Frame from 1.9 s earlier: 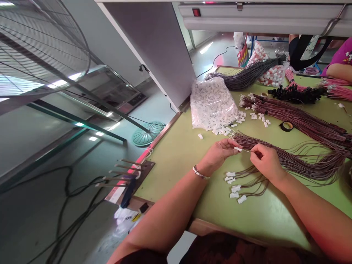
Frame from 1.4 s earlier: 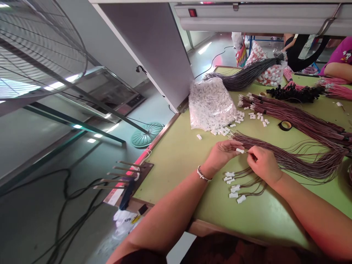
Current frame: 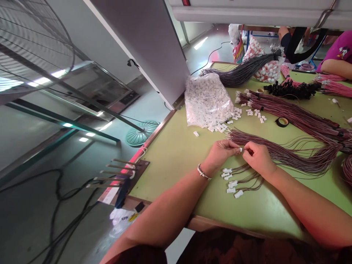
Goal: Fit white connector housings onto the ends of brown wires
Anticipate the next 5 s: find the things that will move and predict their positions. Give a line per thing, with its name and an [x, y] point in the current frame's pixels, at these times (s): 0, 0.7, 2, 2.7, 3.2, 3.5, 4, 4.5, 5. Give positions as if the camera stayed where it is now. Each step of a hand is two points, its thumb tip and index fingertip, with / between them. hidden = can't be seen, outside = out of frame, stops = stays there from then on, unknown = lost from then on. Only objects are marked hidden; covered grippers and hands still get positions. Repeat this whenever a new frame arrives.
white connector housing: [241, 150] [238, 148] hidden [230, 169] stops
white connector housing: [196, 133] [196, 133] [196, 133] [196, 133] [196, 133] [196, 133] [195, 132] [230, 144] [232, 145]
brown wire: [256, 154] [256, 153] hidden [249, 168] [249, 168] hidden hidden hidden hidden
small bunch of brown wires: [266, 147] [266, 147] [259, 155] [254, 154] [259, 145] [250, 152] [255, 149] stops
left hand: [242, 151]/[239, 150] [242, 149]/[240, 147] [243, 151]/[240, 151] [230, 140]/[235, 141] [232, 156]/[229, 154] [230, 152]/[230, 155] [200, 133]/[195, 132] [231, 141]/[231, 140] [235, 144]/[232, 144]
right hand: [246, 151]/[245, 154] [247, 151]/[247, 153] [244, 154]/[245, 156] [238, 155]/[240, 155] [246, 137]/[245, 139] [237, 154]/[238, 155] [240, 144]/[241, 146] [244, 145]/[244, 147] [244, 147]/[245, 148]

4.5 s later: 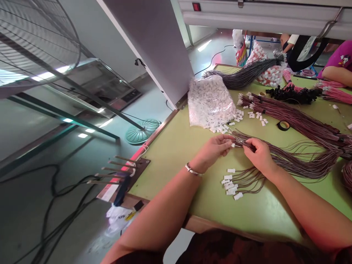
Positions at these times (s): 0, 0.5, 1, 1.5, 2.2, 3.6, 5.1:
white connector housing: [233, 145] [235, 146] [238, 148] [237, 149] [236, 155] [230, 164] hidden
white connector housing: hidden hidden hidden hidden hidden [234, 145] [231, 161]
left hand: [233, 143]/[233, 141] [237, 146]/[234, 145] [239, 147]/[235, 148] [244, 152]/[239, 152] [239, 158]/[236, 156] [236, 146]/[234, 144] [234, 164]/[233, 163]
right hand: [245, 147]/[246, 149] [246, 149]/[247, 151] [246, 151]/[245, 151] [246, 153]/[245, 152] [243, 155]/[243, 156] [244, 148]/[246, 152] [243, 147]/[243, 151]

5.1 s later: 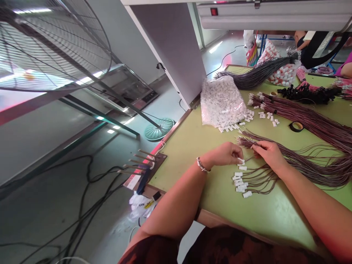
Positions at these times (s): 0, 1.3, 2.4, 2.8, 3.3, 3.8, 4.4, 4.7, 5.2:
white connector housing: hidden [243, 146] [249, 149] [243, 171] hidden hidden hidden hidden hidden
white connector housing: [221, 130] [221, 130] [221, 130] [221, 130] [221, 134] [244, 146] [246, 148] stops
left hand: [243, 163]/[243, 163] [245, 143]/[242, 148] [252, 147]/[248, 149] [247, 166]/[243, 167] [224, 135]/[223, 134] [245, 142]/[243, 143] [247, 145]/[243, 146] stops

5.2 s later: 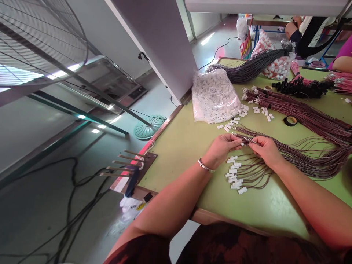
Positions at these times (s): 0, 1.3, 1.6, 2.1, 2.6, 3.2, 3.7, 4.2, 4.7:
white connector housing: [242, 144] [245, 145] [236, 154] [236, 154] [236, 154] [236, 154] [236, 154] hidden hidden
white connector housing: [220, 127] [220, 127] [220, 127] [222, 127] [240, 140] [243, 143] [245, 143] stops
left hand: [244, 141]/[240, 142] [246, 144]/[242, 147] [232, 142]/[230, 144] [222, 130]/[226, 129] [240, 140]/[239, 138] [245, 144]/[242, 143] [246, 144]/[241, 142] [248, 145]/[244, 143] [248, 146]/[243, 144]
right hand: [249, 144]/[253, 149] [248, 146]/[249, 149] [248, 142]/[247, 143] [249, 143]/[252, 147] stops

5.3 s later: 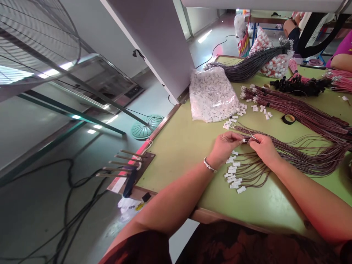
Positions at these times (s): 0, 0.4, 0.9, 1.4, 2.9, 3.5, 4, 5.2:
white connector housing: [243, 140] [247, 142] [232, 153] [232, 153] hidden hidden hidden hidden
white connector housing: hidden hidden hidden [225, 124] [241, 141] [245, 144] [244, 143] [233, 152]
white connector housing: hidden hidden hidden hidden [227, 129] [227, 129] [227, 129] [235, 137]
left hand: [245, 142]/[241, 141] [246, 145]/[245, 146] [227, 134]/[232, 135] [224, 129]/[229, 129] [243, 139]/[236, 140] [247, 142]/[241, 142] [244, 141]/[240, 143] [234, 134]/[232, 135]
right hand: [250, 144]/[251, 146] [250, 145]/[251, 147] [250, 137]/[248, 137] [249, 140]/[251, 144] [249, 144]/[249, 148] [249, 145]/[250, 149] [247, 145]/[250, 149] [248, 142]/[247, 146]

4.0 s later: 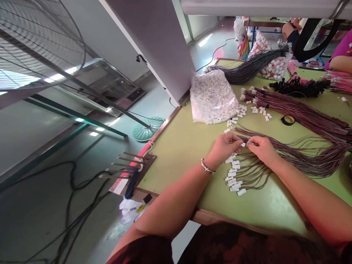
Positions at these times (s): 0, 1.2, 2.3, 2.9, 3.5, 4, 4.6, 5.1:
white connector housing: [243, 144] [233, 154] [233, 154] hidden hidden hidden hidden hidden
white connector housing: [227, 131] [235, 139] [242, 141] [243, 141] [244, 145] stops
left hand: [243, 142]/[240, 144] [234, 135]/[231, 136] [243, 143]/[242, 140] [240, 143]/[243, 144] [243, 146]/[244, 147] [241, 144]/[244, 146] [245, 147]/[245, 149] [246, 147]/[243, 147]

